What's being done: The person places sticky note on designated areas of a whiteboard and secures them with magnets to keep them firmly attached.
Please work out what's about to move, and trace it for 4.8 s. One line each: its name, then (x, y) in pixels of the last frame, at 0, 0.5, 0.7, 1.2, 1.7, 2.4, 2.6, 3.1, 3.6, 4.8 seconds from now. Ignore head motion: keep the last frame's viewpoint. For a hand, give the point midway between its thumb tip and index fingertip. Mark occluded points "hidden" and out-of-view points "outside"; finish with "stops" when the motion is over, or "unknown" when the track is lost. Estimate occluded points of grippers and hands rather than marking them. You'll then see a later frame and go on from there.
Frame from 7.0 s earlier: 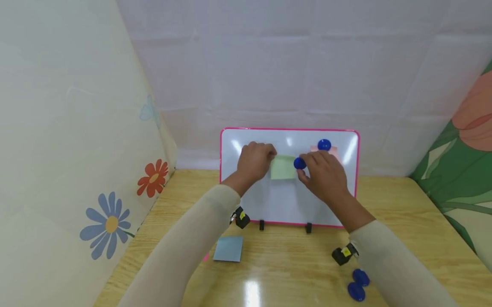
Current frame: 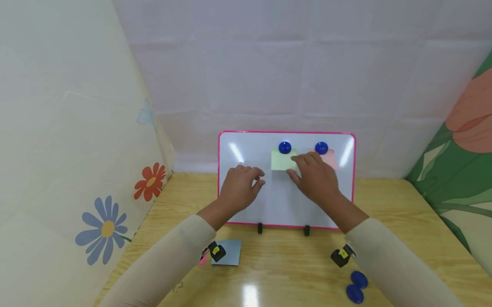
left hand: (256, 180) (256, 187) (255, 191) (249, 200) (242, 207) (233, 218) (230, 220) (224, 228) (222, 230) (217, 238)
right hand: (282, 166) (289, 174) (290, 179) (299, 189) (308, 196) (319, 207) (321, 210) (325, 219) (330, 228) (340, 248)

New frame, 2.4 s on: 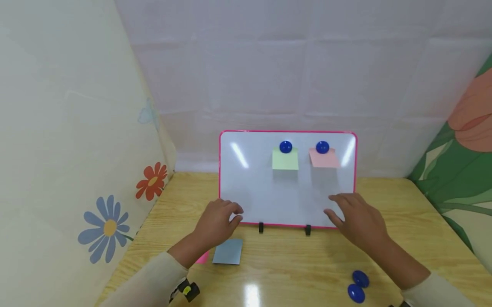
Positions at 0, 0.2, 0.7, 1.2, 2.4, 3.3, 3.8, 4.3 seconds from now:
left hand: (234, 217) (231, 219) (225, 227) (223, 229) (218, 237) (214, 242) stops
right hand: (320, 207) (321, 210) (326, 218) (331, 227) (341, 248) (346, 260) (349, 265) (351, 276)

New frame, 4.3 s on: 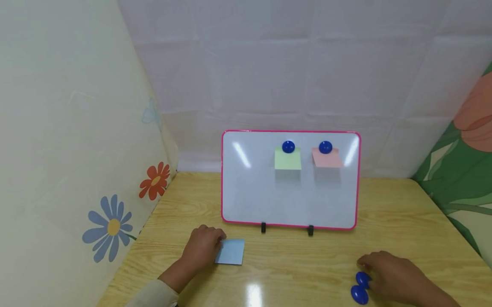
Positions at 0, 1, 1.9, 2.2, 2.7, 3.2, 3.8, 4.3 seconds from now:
hot pink sticky note: (206, 255) (206, 255) (206, 255) (206, 255) (206, 255) (203, 248) (202, 245) (204, 233)
left hand: (214, 242) (213, 239) (210, 237) (199, 235) (187, 236) (184, 238) (181, 236) (185, 221)

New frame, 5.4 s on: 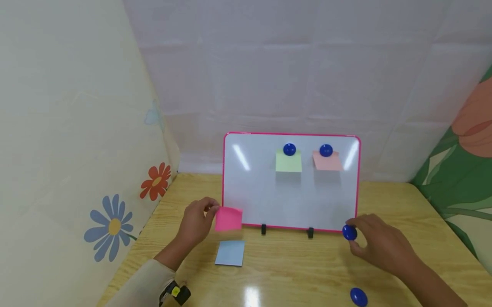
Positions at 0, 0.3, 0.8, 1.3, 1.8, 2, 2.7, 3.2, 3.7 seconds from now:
hot pink sticky note: (228, 219) (234, 214) (240, 206) (244, 200) (244, 194) (245, 192) (248, 184) (250, 180) (252, 173)
round blue magnet: (350, 232) (341, 222) (331, 213) (320, 205) (311, 198) (309, 195) (300, 185) (295, 180) (292, 177)
left hand: (210, 208) (215, 201) (221, 194) (224, 188) (225, 181) (226, 179) (230, 171) (232, 167) (233, 161)
right hand: (340, 236) (333, 227) (323, 216) (312, 209) (304, 202) (301, 199) (293, 188) (287, 183) (284, 179)

